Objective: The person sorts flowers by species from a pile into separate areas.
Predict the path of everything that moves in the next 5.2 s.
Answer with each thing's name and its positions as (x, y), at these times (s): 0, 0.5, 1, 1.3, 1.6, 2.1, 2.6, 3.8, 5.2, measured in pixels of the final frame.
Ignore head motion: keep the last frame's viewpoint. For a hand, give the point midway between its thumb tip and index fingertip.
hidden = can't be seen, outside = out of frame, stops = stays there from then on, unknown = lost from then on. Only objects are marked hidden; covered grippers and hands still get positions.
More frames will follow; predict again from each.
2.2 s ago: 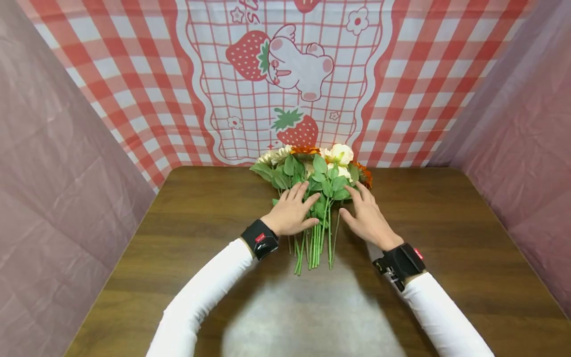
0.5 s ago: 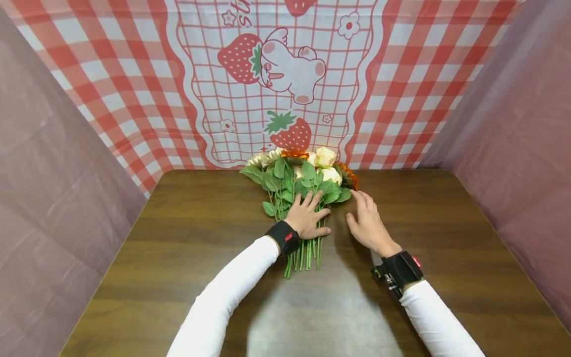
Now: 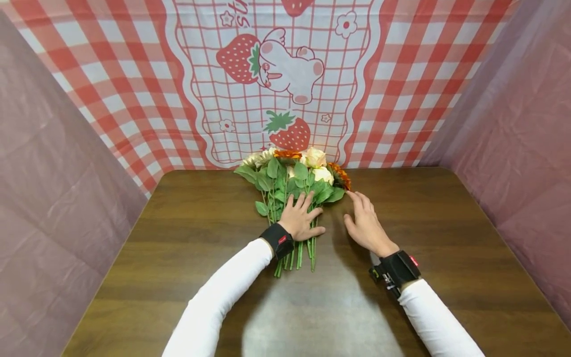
bunch of mixed flowers: hidden hidden hidden (267, 195) (262, 194) (254, 193) (242, 194) (220, 194) (212, 194)
orange sunflower: hidden hidden hidden (311, 184) (306, 184) (297, 183) (285, 183) (263, 183) (261, 184)
cream rose: hidden hidden hidden (283, 184) (279, 184) (269, 183) (256, 183) (234, 184) (231, 186)
cream rose: hidden hidden hidden (293, 201) (289, 200) (280, 199) (268, 199) (246, 199) (241, 198)
orange sunflower: hidden hidden hidden (260, 177) (255, 177) (246, 177) (233, 178) (212, 179) (208, 180)
right hand: (352, 203) (344, 205) (338, 211) (335, 215) (332, 216) (327, 216) (324, 216) (320, 218) (313, 214)

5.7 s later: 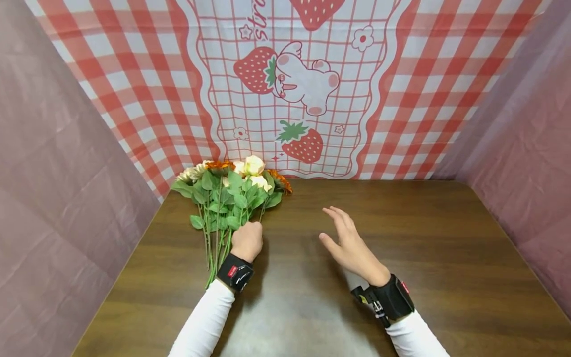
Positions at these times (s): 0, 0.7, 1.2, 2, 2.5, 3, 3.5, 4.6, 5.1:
orange sunflower: (274, 193) (291, 189) (317, 178) (327, 181) (367, 173) (412, 174) (417, 199) (419, 208) (419, 208)
left hand: (263, 233) (275, 236) (304, 234) (323, 245) (320, 242) (321, 242) (321, 243) (315, 241) (277, 228)
right hand: (327, 221) (328, 223) (318, 233) (324, 232) (354, 220) (405, 217) (421, 239) (430, 243) (421, 225)

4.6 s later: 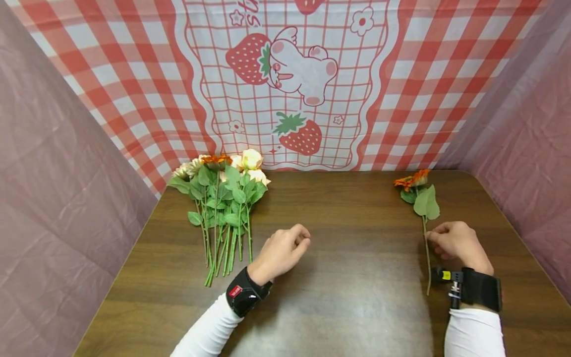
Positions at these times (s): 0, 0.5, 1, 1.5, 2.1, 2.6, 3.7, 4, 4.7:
cream rose: (241, 187) (241, 187) (241, 187) (239, 187) (251, 167) (280, 171) (314, 195) (334, 199) (340, 211)
left hand: (314, 238) (275, 224) (243, 222) (240, 222) (258, 207) (290, 220) (314, 234) (310, 231) (303, 227)
right hand: (433, 237) (424, 219) (410, 217) (401, 219) (377, 219) (323, 234) (316, 237) (335, 231) (343, 240)

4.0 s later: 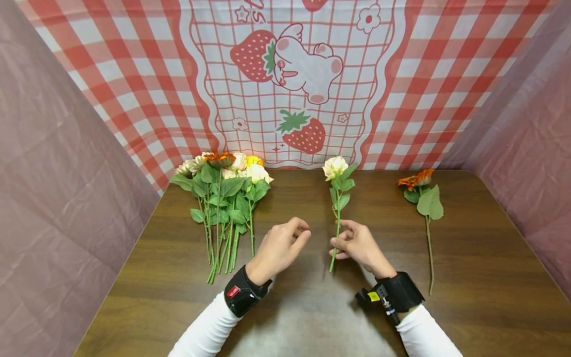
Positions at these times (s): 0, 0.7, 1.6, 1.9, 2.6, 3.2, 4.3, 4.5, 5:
cream rose: (338, 198) (343, 210) stops
cream rose: (252, 200) (252, 200) (252, 200) (252, 200) (253, 196) (276, 187) (321, 192) (334, 195) (336, 207)
left hand: (314, 229) (306, 226) (257, 224) (256, 231) (254, 232) (282, 224) (308, 235) stops
right hand: (338, 230) (346, 239) (350, 240) (346, 235) (343, 235) (323, 236) (320, 235) (333, 230) (338, 236)

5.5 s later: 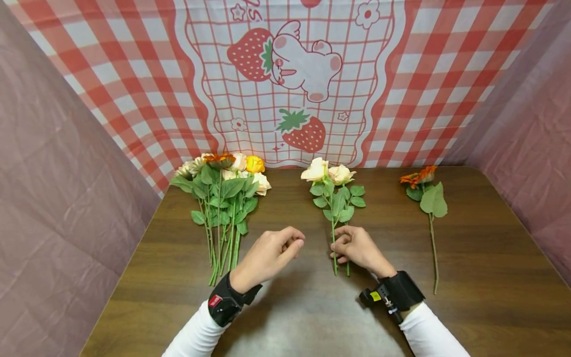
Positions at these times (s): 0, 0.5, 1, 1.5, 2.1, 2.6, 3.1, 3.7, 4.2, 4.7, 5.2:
orange sunflower: (220, 182) (220, 182) (220, 182) (220, 182) (220, 182) (220, 183) (220, 176) (258, 166) (292, 187) (307, 187) (309, 182)
left hand: (308, 241) (310, 242) (310, 244) (297, 237) (225, 219) (224, 223) (227, 221) (266, 222) (306, 243) (312, 245) (313, 241)
right hand: (337, 239) (341, 237) (346, 236) (344, 236) (336, 237) (335, 238) (334, 239) (323, 247) (306, 255) (309, 255) (319, 246)

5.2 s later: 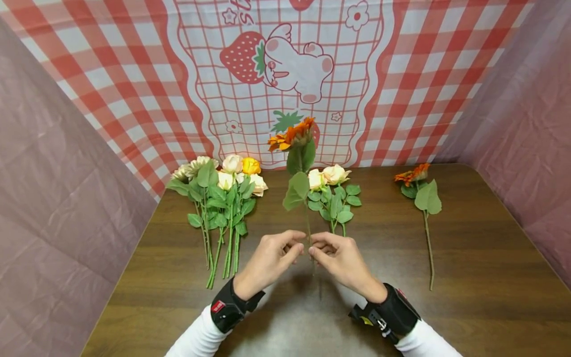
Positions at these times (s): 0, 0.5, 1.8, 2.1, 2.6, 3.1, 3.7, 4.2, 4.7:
orange sunflower: (302, 181) (360, 154) (407, 189) (407, 191) (409, 184) (399, 194) (396, 199) stops
left hand: (308, 241) (308, 240) (313, 248) (314, 251) (315, 254) (317, 260) (316, 264) (314, 264) (288, 249)
right hand: (315, 245) (367, 217) (417, 240) (416, 242) (415, 236) (415, 241) (418, 242) (418, 245) (421, 245)

